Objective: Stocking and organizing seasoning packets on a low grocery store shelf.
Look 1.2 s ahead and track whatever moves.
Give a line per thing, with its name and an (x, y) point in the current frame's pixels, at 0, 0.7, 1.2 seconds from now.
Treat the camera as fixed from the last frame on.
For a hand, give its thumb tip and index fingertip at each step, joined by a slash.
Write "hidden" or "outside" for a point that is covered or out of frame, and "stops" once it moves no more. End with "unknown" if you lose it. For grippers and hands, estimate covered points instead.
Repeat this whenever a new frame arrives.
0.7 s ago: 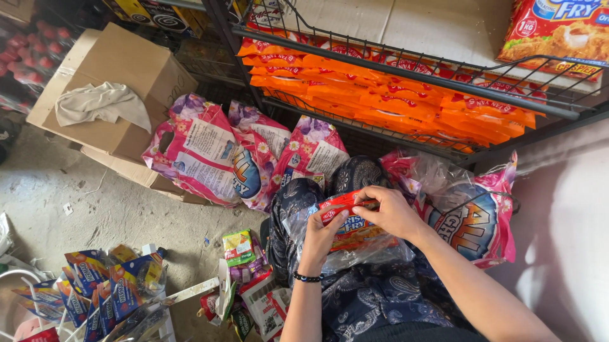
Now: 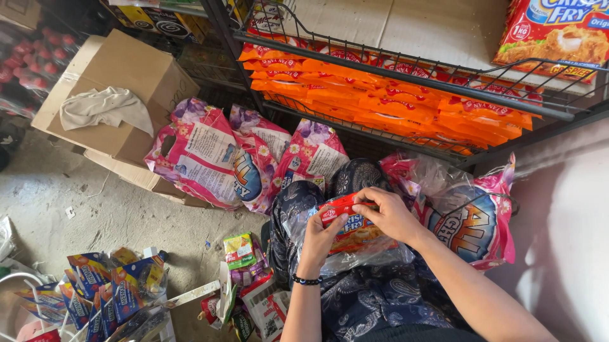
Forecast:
red Crispy Fry seasoning packets: (349, 218) (356, 213) (347, 193)
right hand: (355, 208)/(358, 203) (365, 192)/(367, 191) (361, 199)/(361, 181)

